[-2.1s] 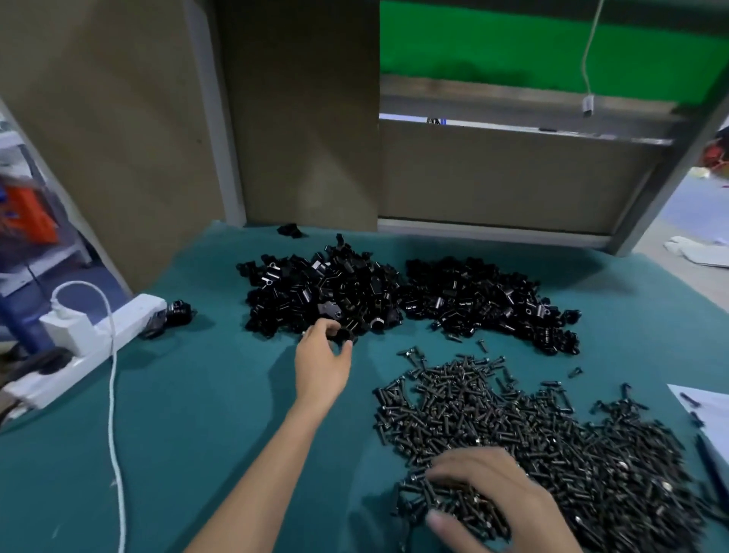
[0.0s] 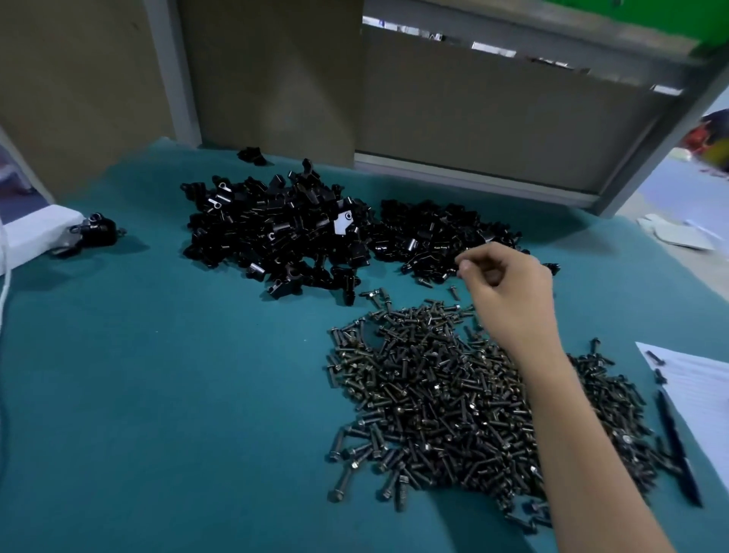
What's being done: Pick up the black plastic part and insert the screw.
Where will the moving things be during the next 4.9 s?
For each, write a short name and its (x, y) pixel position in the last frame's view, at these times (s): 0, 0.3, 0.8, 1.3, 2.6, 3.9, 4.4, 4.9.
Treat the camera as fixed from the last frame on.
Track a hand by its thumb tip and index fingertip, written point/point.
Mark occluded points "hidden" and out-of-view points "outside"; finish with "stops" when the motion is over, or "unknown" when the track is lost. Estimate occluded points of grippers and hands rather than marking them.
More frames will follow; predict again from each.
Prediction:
black plastic clamp body: hidden hidden hidden hidden (344, 322) (335, 324) (321, 323) (312, 320)
black plastic clamp cap: hidden hidden hidden hidden (469, 269) (364, 277) (333, 300) (326, 305)

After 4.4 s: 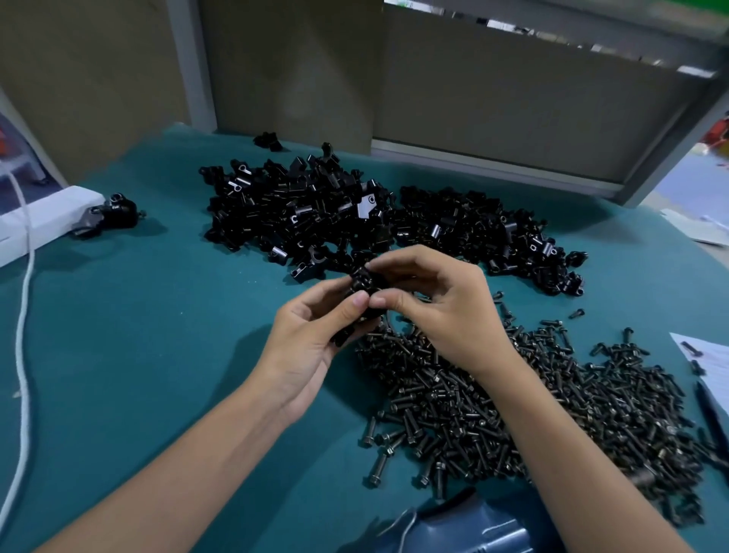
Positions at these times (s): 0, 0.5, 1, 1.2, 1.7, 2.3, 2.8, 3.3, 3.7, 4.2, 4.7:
black plastic clamp body: (357, 303) (347, 301) (361, 315) (362, 317) (355, 318) (349, 312) (336, 300) stops
black plastic clamp cap: (369, 280) (362, 285) (374, 304) (375, 306) (368, 308) (363, 303) (349, 290) stops
dark metal screw: hidden hidden (492, 293) (497, 280) (364, 289) (352, 282) (338, 267) (344, 272) (338, 269) stops
dark metal screw: hidden hidden hidden hidden hidden hidden hidden hidden (385, 299) (389, 294) (364, 281)
left hand: (364, 301)/(367, 282) (347, 286)/(355, 277) (360, 305)/(358, 296) (360, 307)/(359, 297) (359, 304)/(353, 298) (355, 302)/(348, 294) (333, 285)/(332, 285) (340, 291)/(337, 292) (333, 287)/(334, 288) (333, 285)/(336, 287) (331, 282)/(341, 280)
right hand: (372, 295)/(373, 264) (371, 297)/(362, 257) (506, 297)/(494, 294) (506, 285)/(498, 281) (382, 281)/(368, 281) (372, 297)/(352, 249) (459, 278)/(433, 275) (435, 290)/(425, 288) (386, 303)/(384, 292) (395, 291)/(383, 283) (371, 276)/(372, 265)

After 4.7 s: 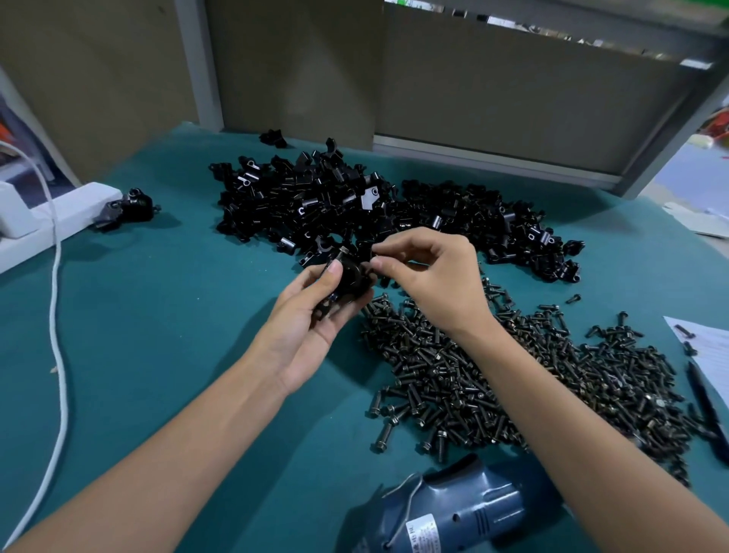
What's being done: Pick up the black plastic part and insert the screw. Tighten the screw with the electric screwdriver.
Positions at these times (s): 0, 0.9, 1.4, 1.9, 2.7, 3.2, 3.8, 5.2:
black plastic clamp body: (343, 285) (351, 300) hidden hidden hidden hidden hidden (352, 306)
black plastic clamp cap: (355, 276) (363, 290) hidden hidden hidden hidden hidden (360, 302)
dark metal screw: (344, 252) (353, 268) hidden hidden hidden hidden hidden (356, 287)
dark metal screw: (368, 266) (379, 285) hidden hidden hidden hidden hidden (381, 306)
blue corded electric screwdriver: (480, 502) (486, 507) hidden hidden hidden hidden hidden (556, 196)
left hand: (338, 265)/(347, 265) (351, 277)/(366, 281) unknown
right hand: (375, 261)/(376, 251) outside/(447, 445) unknown

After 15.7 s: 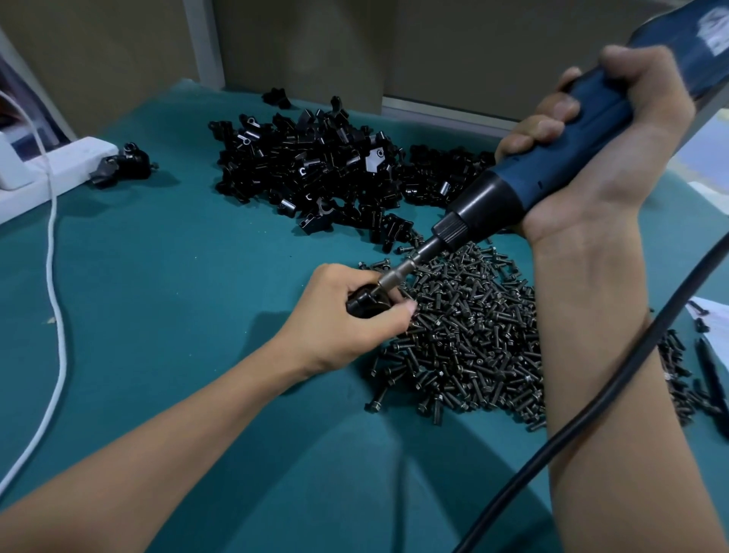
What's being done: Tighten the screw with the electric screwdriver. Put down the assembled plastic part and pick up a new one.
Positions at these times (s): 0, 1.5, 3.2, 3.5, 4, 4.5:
black plastic clamp body: (366, 301) (351, 289) (317, 250) (333, 255) (350, 244) (269, 259)
black plastic clamp cap: (369, 298) (354, 283) (322, 234) (338, 241) (359, 242) (275, 258)
blue corded electric screwdriver: (583, 128) (556, 146) (493, 359) (464, 495) (457, 457) (456, 459)
left hand: (416, 307)/(399, 322) (374, 278)/(364, 283) (297, 188)/(340, 213) (326, 215)/(353, 216) (371, 254)/(360, 219) (288, 274)/(260, 239)
right hand: outside (535, 97)/(540, 123) (444, 433)/(465, 366) (430, 493)/(442, 437) (384, 491)/(425, 410) (429, 327)/(436, 309)

